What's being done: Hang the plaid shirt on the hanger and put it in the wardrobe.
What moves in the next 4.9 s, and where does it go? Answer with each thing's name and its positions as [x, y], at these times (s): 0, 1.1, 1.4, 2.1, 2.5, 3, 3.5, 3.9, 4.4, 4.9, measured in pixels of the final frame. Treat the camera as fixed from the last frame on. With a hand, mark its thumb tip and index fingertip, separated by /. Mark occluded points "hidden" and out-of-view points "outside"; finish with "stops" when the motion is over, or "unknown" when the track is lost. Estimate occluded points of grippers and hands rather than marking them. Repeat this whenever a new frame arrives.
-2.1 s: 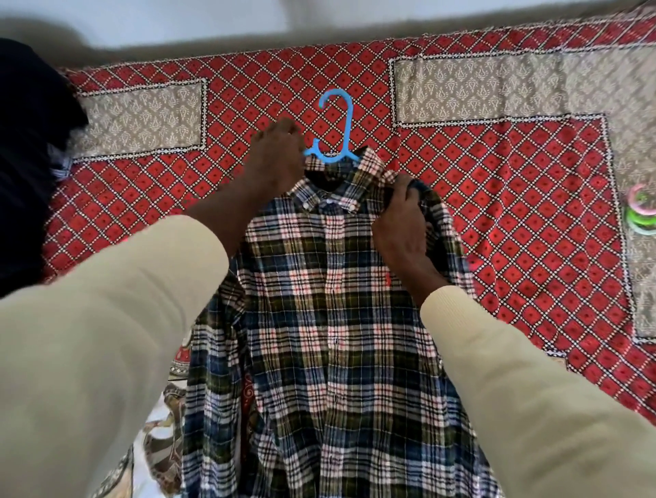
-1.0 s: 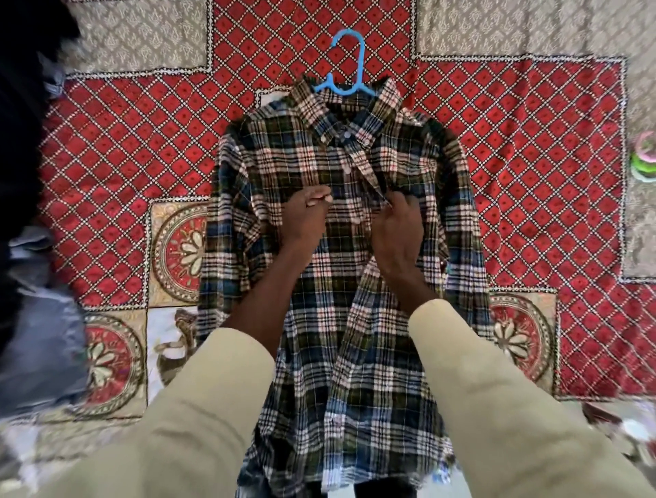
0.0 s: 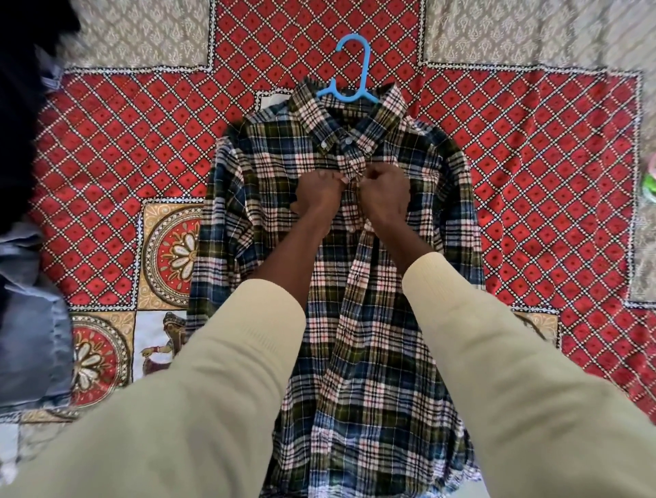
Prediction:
left hand: [341, 178]/[348, 181] [343, 181]/[344, 183] [343, 180]/[345, 187] [347, 178]/[342, 190] [338, 182]/[343, 191] [341, 185]/[344, 194] [333, 183]/[337, 185] [336, 176]/[345, 188] [325, 180]/[330, 176] [351, 233]/[350, 231]
right hand: [370, 183]/[361, 183] [354, 187]/[353, 182] [351, 187]/[350, 184] [349, 186]/[342, 192] [353, 186]/[348, 194] [356, 190]/[351, 193] [348, 192]/[351, 193] [353, 187]/[349, 195] [359, 182]/[361, 200] [363, 234]/[361, 237]

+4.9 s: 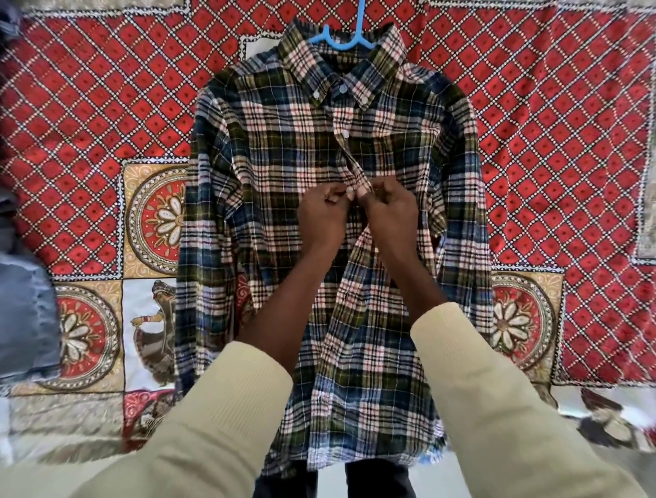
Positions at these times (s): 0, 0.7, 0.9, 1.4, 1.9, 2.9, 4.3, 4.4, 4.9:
plaid shirt: [340, 244] [340, 247] [340, 247] [340, 247] [339, 247] [336, 254] [336, 266] stops
left hand: [348, 191]/[347, 190] [341, 195]/[343, 201] [343, 192]/[343, 199] [341, 196]/[346, 200] [339, 197]/[339, 205] [323, 245]/[329, 248] [340, 257]/[340, 259] [338, 260]/[340, 260] [332, 258]/[337, 260]
right hand: [361, 192]/[359, 194] [353, 203]/[349, 200] [351, 203]/[352, 201] [353, 202]/[346, 206] [346, 200]/[342, 205] [378, 265]/[390, 247] [353, 264]/[355, 260] [356, 262]/[355, 259] [353, 258]/[358, 250]

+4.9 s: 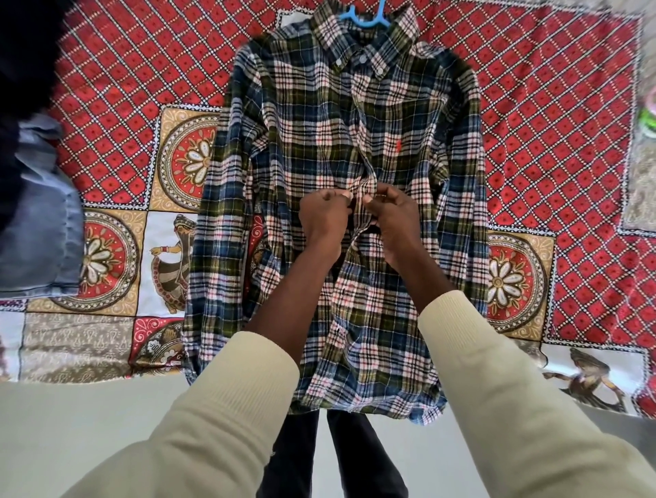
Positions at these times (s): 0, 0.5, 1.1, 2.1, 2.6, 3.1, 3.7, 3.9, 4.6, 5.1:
left hand: [343, 199]/[348, 197] [352, 197]/[355, 196] [352, 194]/[352, 193] [350, 192]/[342, 188] [322, 227]/[332, 231] [357, 245]/[356, 240] [363, 250]/[359, 244] [349, 246]/[347, 244] [354, 250]/[359, 250] [353, 248]/[356, 246]
right hand: [363, 199]/[368, 190] [361, 198]/[356, 192] [363, 197]/[357, 198] [364, 196]/[363, 196] [351, 242]/[370, 220] [383, 247]/[376, 242] [376, 243]/[375, 243] [375, 246]/[374, 244] [364, 253]/[361, 251] [366, 252]/[361, 257]

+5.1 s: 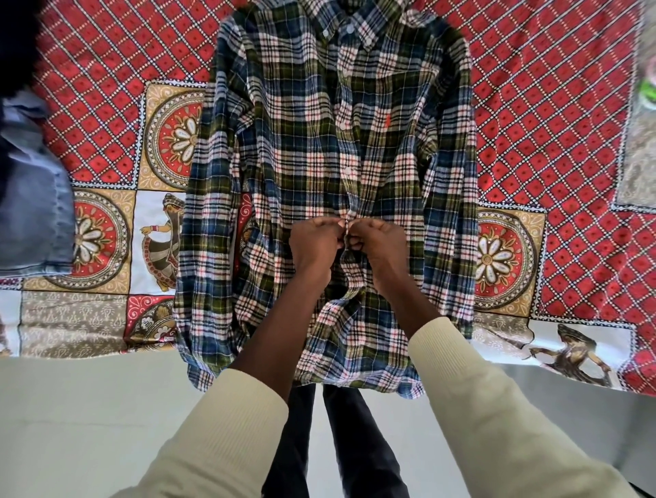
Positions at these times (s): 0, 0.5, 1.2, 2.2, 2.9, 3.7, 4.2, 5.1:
plaid shirt: [338, 180] [338, 181] [339, 184] [338, 199] [335, 211] [335, 209] [335, 208] [337, 221]
left hand: [341, 225]/[343, 223] [345, 220]/[346, 225] [326, 260]/[332, 260] [346, 278]/[350, 281] [343, 289]/[348, 295] [344, 282]/[347, 291] [330, 281]/[329, 276] [348, 331]/[356, 329]
right hand: [354, 229]/[349, 234] [357, 222]/[354, 226] [374, 269]/[383, 244] [379, 287]/[377, 292] [352, 295]/[351, 295] [360, 285]/[353, 287] [363, 282]/[369, 284] [374, 339]/[367, 327]

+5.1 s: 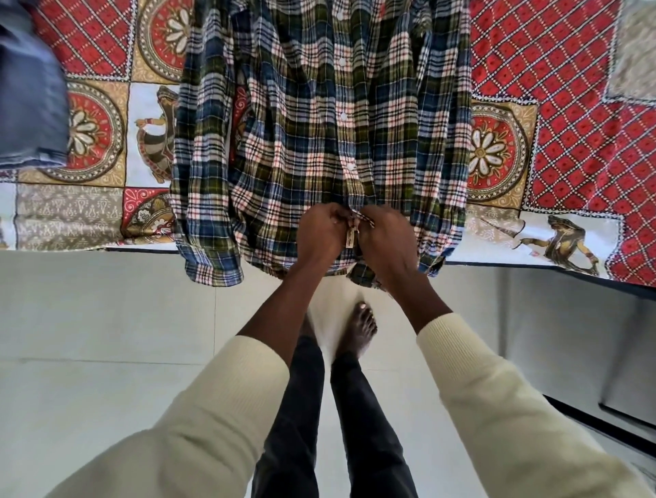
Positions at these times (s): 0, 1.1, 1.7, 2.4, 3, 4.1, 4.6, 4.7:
plaid shirt: [332, 98] [327, 93] [328, 92] [342, 83] [342, 82] hidden hidden hidden
left hand: [343, 217]/[351, 217] [338, 221]/[337, 216] [331, 216]/[329, 214] [301, 73]/[306, 54] outside unknown
right hand: [369, 220]/[362, 213] [353, 222]/[345, 231] [345, 219]/[341, 220] [393, 73]/[380, 28] outside/[393, 10] unknown

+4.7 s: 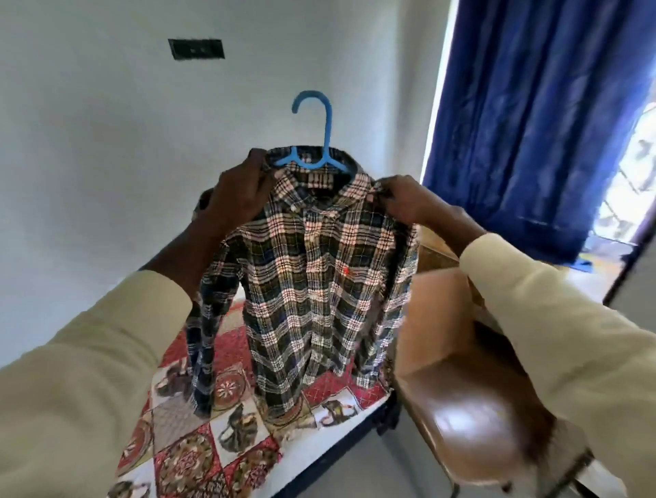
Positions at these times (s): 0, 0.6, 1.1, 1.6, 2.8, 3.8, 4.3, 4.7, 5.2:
plaid shirt: [311, 285] [447, 366] outside outside outside outside outside outside outside
blue plastic hanger: [317, 164] [490, 217] outside outside outside outside outside outside hidden
left hand: [276, 172]/[264, 156] [442, 219]/[415, 220] outside/[651, 249] outside outside outside outside outside outside
right hand: [372, 200]/[375, 198] [578, 266]/[588, 266] outside unknown

